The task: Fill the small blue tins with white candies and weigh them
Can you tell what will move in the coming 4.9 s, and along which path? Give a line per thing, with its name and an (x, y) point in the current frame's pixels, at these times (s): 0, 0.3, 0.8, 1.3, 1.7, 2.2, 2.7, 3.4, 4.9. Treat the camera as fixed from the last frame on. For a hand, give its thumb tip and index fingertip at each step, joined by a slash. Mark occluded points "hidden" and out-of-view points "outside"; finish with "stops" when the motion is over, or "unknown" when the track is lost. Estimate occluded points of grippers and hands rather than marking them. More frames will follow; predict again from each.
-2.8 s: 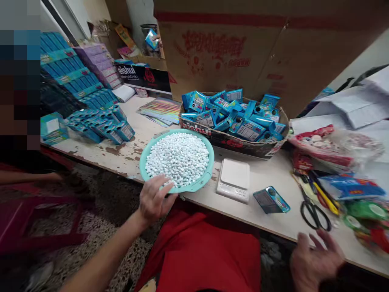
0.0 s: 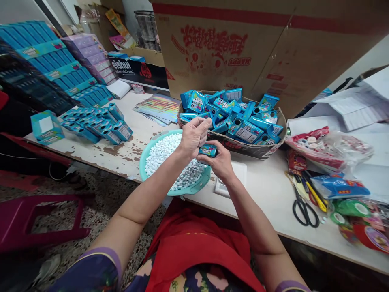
small blue tin: (208, 151) (238, 155) (241, 167) (240, 168) (240, 168) (240, 168) (202, 157) (204, 159) (238, 170)
left hand: (216, 114)/(205, 126) (197, 127)/(192, 133) (193, 152)/(193, 153) (186, 170)/(187, 167) (191, 165)/(191, 156) (182, 144)/(178, 146) (178, 118)/(181, 131) (173, 124)/(174, 134) (185, 168)/(185, 166)
right hand: (197, 154)/(203, 145) (231, 156)/(239, 148) (248, 168)/(251, 160) (264, 201)/(268, 196) (263, 200)/(264, 196) (245, 176)/(262, 166) (197, 159)/(202, 149) (198, 163)/(205, 151) (258, 202)/(264, 198)

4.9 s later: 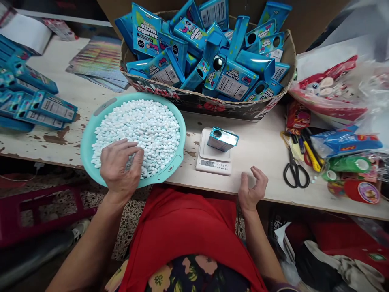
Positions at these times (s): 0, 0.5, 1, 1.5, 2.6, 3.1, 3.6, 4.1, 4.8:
small blue tin: (222, 140) (210, 127) (176, 116) (170, 117) (51, 90) (59, 113) stops
small blue tin: hidden hidden hidden hidden hidden hidden hidden (205, 125) (205, 164)
left hand: (141, 152)/(140, 151) (147, 122)/(159, 118) (140, 111)/(144, 106) (140, 108)/(145, 105) (53, 95)/(32, 85) (47, 118)/(12, 109) outside (159, 154)/(140, 111) (151, 121)/(149, 105)
right hand: (245, 174)/(251, 169) (204, 135)/(208, 121) (167, 122)/(160, 106) (164, 122)/(159, 107) (212, 76)/(220, 65) (168, 73)/(178, 68) (158, 55)/(176, 64) (220, 129)/(220, 112) (206, 161)/(210, 146)

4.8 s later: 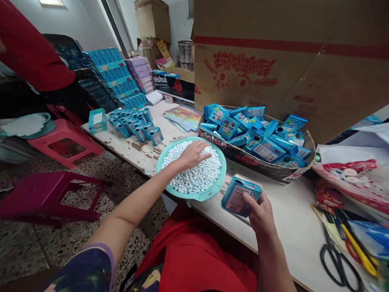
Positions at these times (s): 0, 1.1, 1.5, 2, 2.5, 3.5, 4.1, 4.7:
small blue tin: (241, 196) (206, 156) (206, 155) (204, 155) (208, 153) (222, 155) (225, 165) (203, 151)
left hand: (211, 156)/(211, 147) (197, 129)/(194, 134) (202, 130)/(196, 133) (202, 124)/(197, 133) (204, 121)/(204, 133) (207, 139)/(203, 147) (206, 151)/(203, 155) (201, 125)/(197, 134)
right hand: (244, 192)/(246, 185) (199, 159)/(204, 154) (199, 159)/(205, 153) (196, 157)/(203, 151) (200, 155)/(206, 150) (215, 158)/(222, 150) (219, 163)/(227, 157) (196, 156)/(202, 151)

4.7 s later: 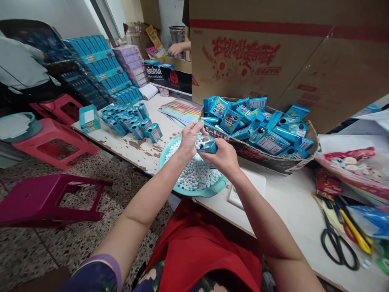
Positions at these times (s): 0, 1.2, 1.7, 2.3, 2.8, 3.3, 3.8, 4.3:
small blue tin: (208, 147) (214, 147) (224, 153) (233, 160) (210, 148) (214, 151) (261, 175) (257, 180)
left hand: (206, 120)/(201, 129) (211, 114)/(210, 122) (205, 130)/(204, 136) (206, 136)/(202, 142) (210, 114)/(202, 127) (212, 113)/(204, 122) (209, 154)/(207, 150) (209, 154)/(204, 155)
right hand: (201, 152)/(207, 147) (206, 149)/(212, 141) (219, 154)/(226, 145) (228, 158)/(235, 151) (202, 152)/(208, 144) (208, 157)/(214, 146) (256, 176)/(264, 170) (285, 193)/(291, 189)

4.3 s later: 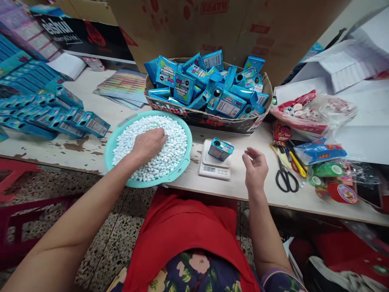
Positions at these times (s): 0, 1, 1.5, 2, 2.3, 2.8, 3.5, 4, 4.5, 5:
small blue tin: (221, 149) (221, 149) (220, 144) (219, 145) (220, 146) (223, 148) (223, 148) (214, 135) (68, 146) (72, 140)
left hand: (165, 136)/(162, 138) (190, 101)/(192, 119) (218, 103)/(214, 121) (218, 102)/(215, 121) (204, 93)/(203, 114) (160, 137)/(157, 138) (164, 139)/(163, 137) (201, 142)/(203, 116) (71, 140)/(54, 143) (80, 134)/(59, 127)
right hand: (244, 155)/(250, 149) (223, 159)/(235, 147) (215, 147)/(221, 137) (214, 148)/(219, 138) (218, 149)/(223, 140) (246, 157)/(255, 148) (249, 176)/(253, 173) (210, 144)/(215, 134) (206, 93)/(212, 82) (180, 94)/(182, 82)

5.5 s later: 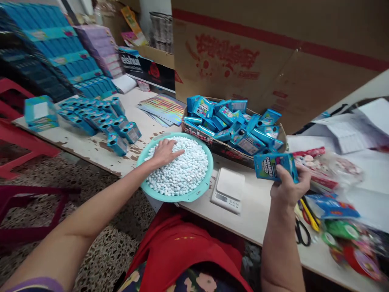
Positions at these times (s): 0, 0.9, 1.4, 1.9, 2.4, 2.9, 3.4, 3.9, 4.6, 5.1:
small blue tin: (275, 167) (271, 213) (230, 170) (194, 154) (193, 154) (192, 154) (204, 155) (212, 160) (192, 155) (194, 154)
right hand: (283, 174)/(300, 175) (270, 220)/(268, 201) (230, 168)/(235, 159) (190, 151)/(197, 145) (189, 151)/(197, 145) (188, 152)/(196, 146) (202, 154)/(209, 146) (213, 158)/(220, 151) (187, 152)/(195, 146) (190, 151)/(198, 145)

